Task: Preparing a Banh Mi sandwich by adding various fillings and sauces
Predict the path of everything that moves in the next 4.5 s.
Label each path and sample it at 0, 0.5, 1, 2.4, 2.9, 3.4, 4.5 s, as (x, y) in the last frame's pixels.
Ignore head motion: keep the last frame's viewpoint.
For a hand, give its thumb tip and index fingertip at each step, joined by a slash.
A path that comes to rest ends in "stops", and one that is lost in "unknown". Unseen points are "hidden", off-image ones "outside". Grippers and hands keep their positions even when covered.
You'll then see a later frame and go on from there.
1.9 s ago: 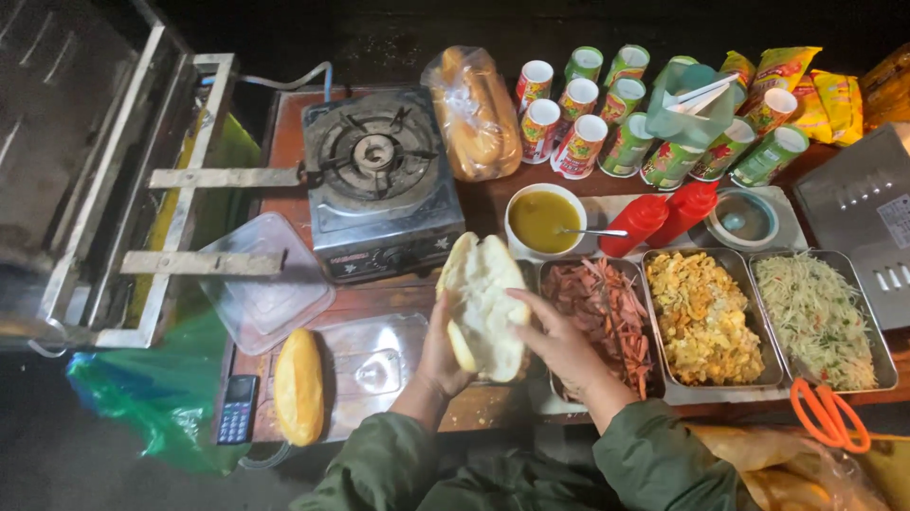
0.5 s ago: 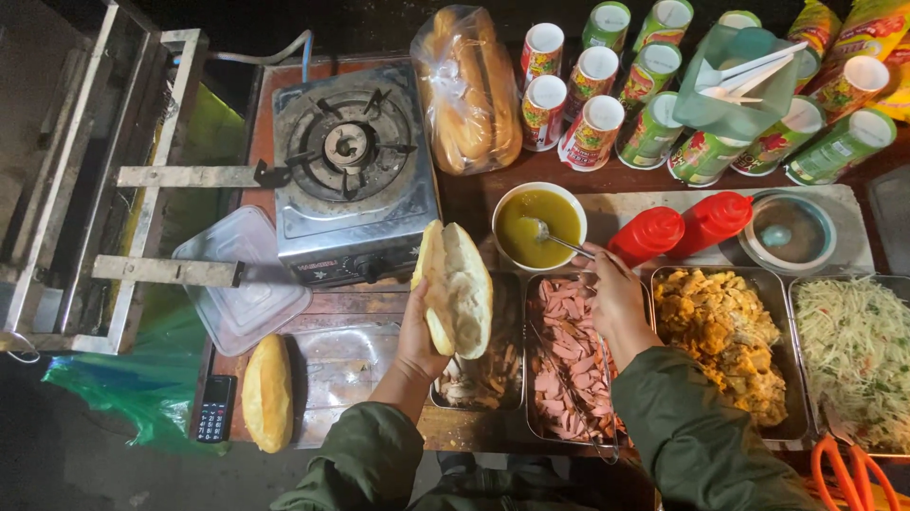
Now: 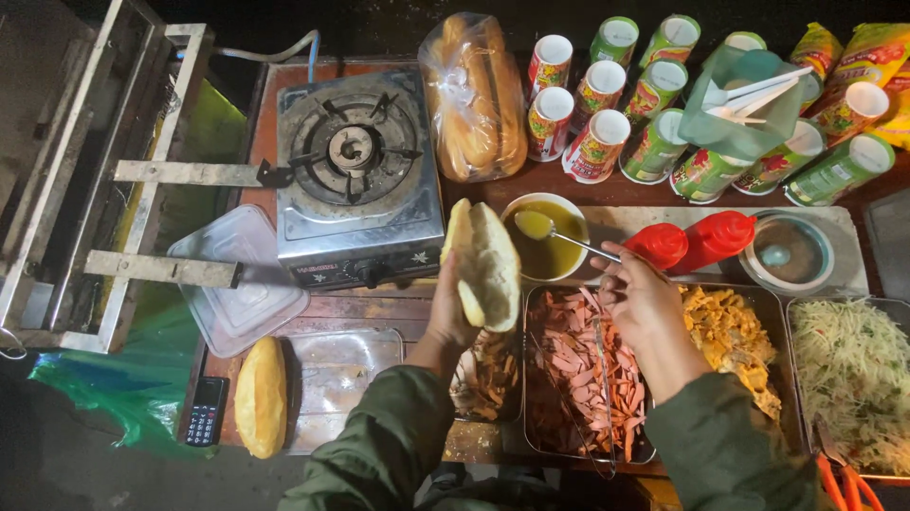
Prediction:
split-open baguette: (483, 265) (500, 256) (503, 280) (433, 382) (516, 380) (571, 391) (602, 414)
metal spoon: (564, 238) (543, 262) (543, 253) (586, 276) (586, 276) (586, 276) hidden
metal tongs: (603, 372) (603, 372) (603, 372) (768, 446) (807, 487) (859, 480) (676, 469)
left hand: (451, 250)/(487, 253) (459, 236)/(505, 241) (460, 253)/(509, 257) (391, 356)/(444, 360) (479, 357)/(519, 354) (537, 367)/(574, 364) (561, 385)/(619, 359)
right hand: (625, 256)/(607, 248) (609, 272)/(587, 265) (596, 280)/(577, 263) (750, 483)/(772, 469) outside/(802, 507) outside/(872, 488) outside/(715, 465)

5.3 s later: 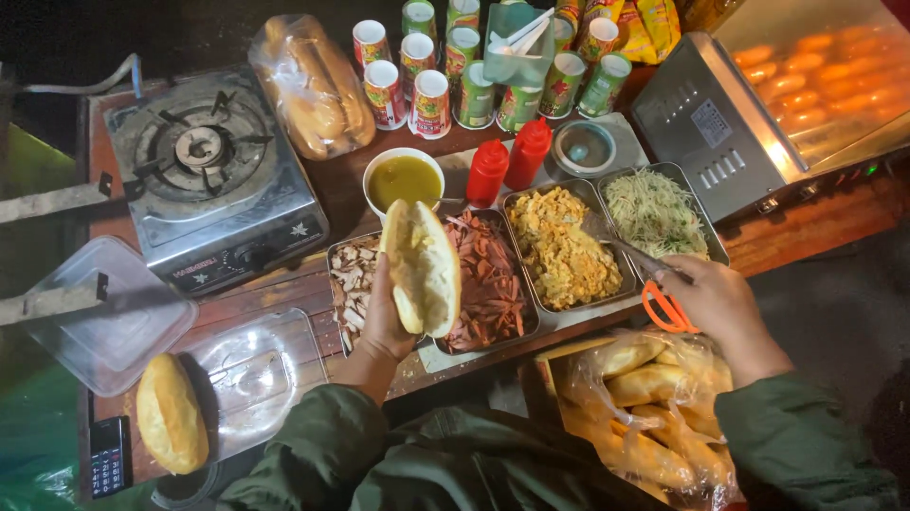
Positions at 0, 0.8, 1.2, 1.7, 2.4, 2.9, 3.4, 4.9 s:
split-open baguette: (421, 267) (419, 246) (428, 254) (429, 251) (462, 232) (424, 248) (374, 288) (383, 316)
metal tongs: (636, 253) (522, 274) (650, 237) (670, 213) (560, 252) (476, 231) (546, 258) (438, 293)
left hand: (382, 252)/(426, 247) (376, 240)/(417, 225) (388, 230)/(432, 237) (394, 239)/(416, 229) (419, 219)/(467, 211) (371, 241)/(431, 233) (325, 282)/(375, 276) (340, 310)/(388, 300)
right hand: (660, 272)/(664, 261) (561, 310)/(548, 281) (667, 267)/(671, 247) (677, 229)/(680, 236) (606, 296)/(599, 261) (520, 266)/(514, 234) (572, 290)/(570, 266) (470, 311)/(467, 292)

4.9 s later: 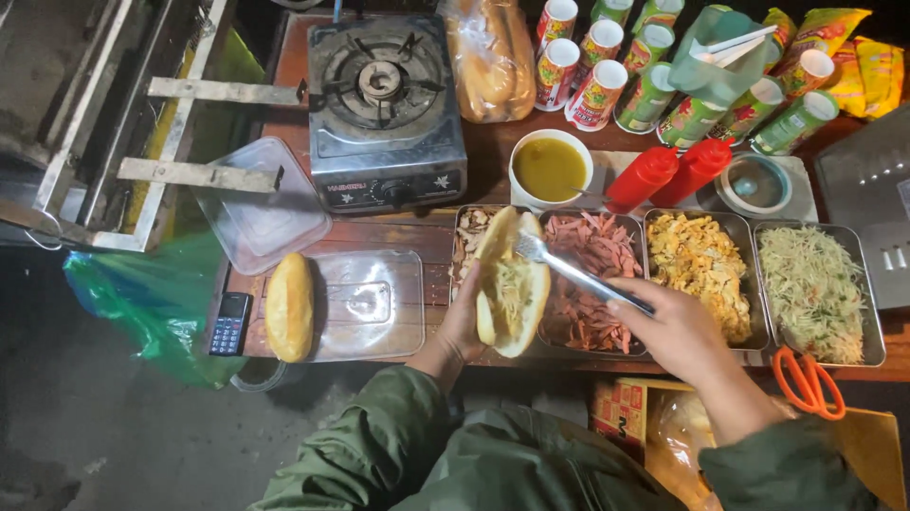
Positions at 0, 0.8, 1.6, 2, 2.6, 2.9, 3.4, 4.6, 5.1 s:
split-open baguette: (512, 281) (470, 280) (504, 282) (496, 274) (489, 267) (487, 267) (481, 262) (481, 262) (493, 269)
metal tongs: (583, 277) (653, 303) (589, 303) (572, 313) (568, 306) (563, 303) (558, 304) (631, 299) (667, 304)
left hand: (477, 263)/(518, 269) (437, 256)/(480, 262) (474, 262)/(510, 254) (468, 259)/(501, 261) (454, 254)/(498, 247) (453, 256)/(493, 245) (445, 254)/(484, 240) (445, 252)/(469, 218) (457, 236)/(502, 246)
right hand: (617, 304)/(612, 285) (677, 334)/(679, 317) (634, 330)/(622, 308) (610, 347)/(605, 316) (606, 340)/(602, 312) (597, 340)/(597, 308) (593, 341)/(591, 307) (672, 345)/(667, 315) (683, 339)/(690, 326)

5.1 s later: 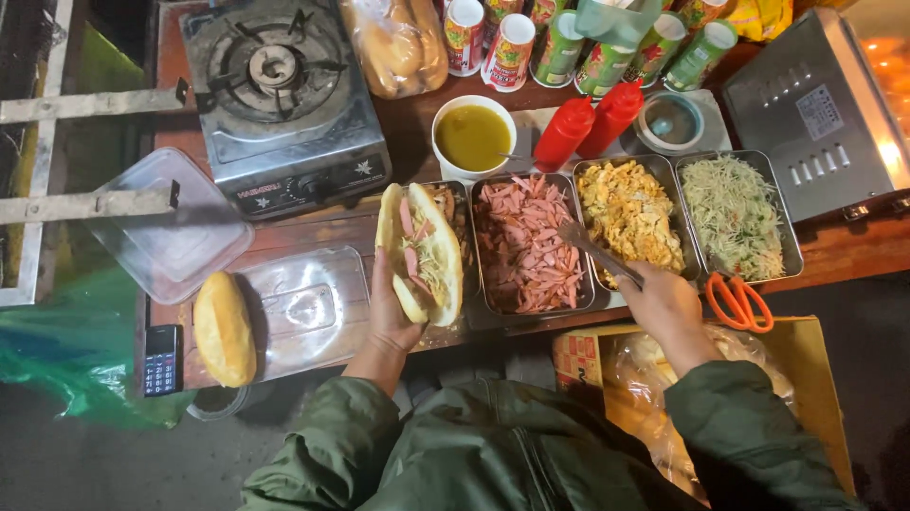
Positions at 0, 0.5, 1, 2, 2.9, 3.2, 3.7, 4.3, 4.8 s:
split-open baguette: (421, 254) (457, 256) (338, 286) (330, 298) (346, 283) (341, 281) (334, 292) (343, 266) (330, 293)
metal tongs: (601, 255) (567, 251) (519, 234) (485, 245) (436, 231) (466, 216) (482, 231) (459, 286) (501, 251)
left hand: (375, 227)/(427, 229) (416, 243)/(459, 230) (296, 286)/(351, 258) (284, 291)/(342, 276) (295, 256)/(353, 237) (294, 271)/(349, 253) (289, 290)/(336, 270) (293, 267)/(333, 222) (286, 295)/(335, 272)
right hand: (619, 287)/(625, 273) (599, 282)/(594, 256) (540, 263)/(534, 239) (503, 279)/(493, 254) (456, 269)/(446, 237) (487, 259)/(473, 229) (495, 262)/(490, 241) (481, 312)/(471, 287) (514, 277)/(516, 252)

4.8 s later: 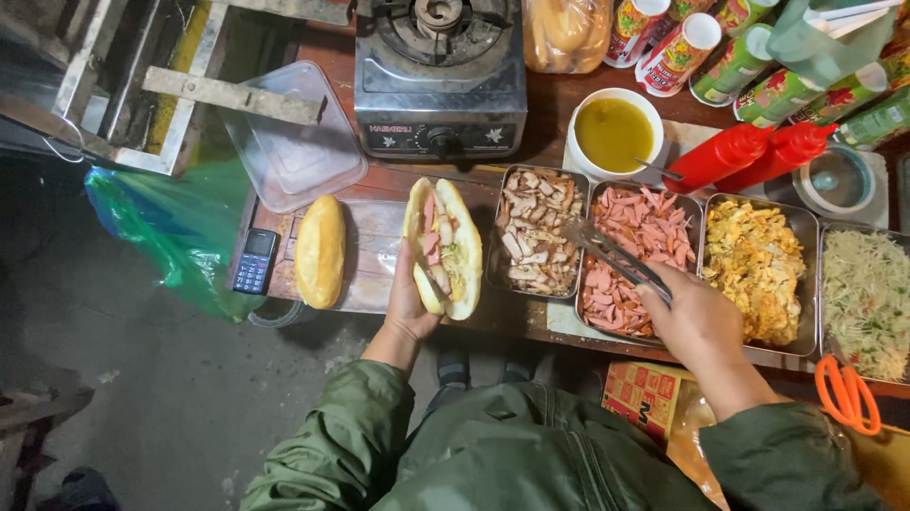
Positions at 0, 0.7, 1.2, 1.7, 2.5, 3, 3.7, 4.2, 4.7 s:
split-open baguette: (442, 248) (453, 247) (467, 240) (499, 229) (515, 243) (551, 241) (609, 221) (613, 239) (647, 269)
metal tongs: (619, 260) (576, 236) (584, 257) (573, 285) (667, 275) (667, 275) hidden hidden hidden
red squeeze bottle: (717, 158) (717, 158) (717, 158) (717, 158) (717, 158) (726, 163) (872, 227) (817, 257) (835, 179)
left hand: (404, 237)/(450, 229) (416, 232)/(462, 230) (427, 228)/(469, 204) (457, 217)/(509, 209) (495, 231)/(508, 211) (522, 232)/(531, 182) (581, 207)/(603, 204) (580, 215)/(610, 228) (611, 240)/(644, 196)
right hand: (642, 293)/(647, 267) (603, 276)/(603, 245) (614, 299)/(606, 267) (609, 327)/(606, 291) (688, 254)/(714, 204) (723, 169)/(721, 149) (822, 279)/(894, 207) (752, 291)/(815, 242) (813, 202)/(828, 167)

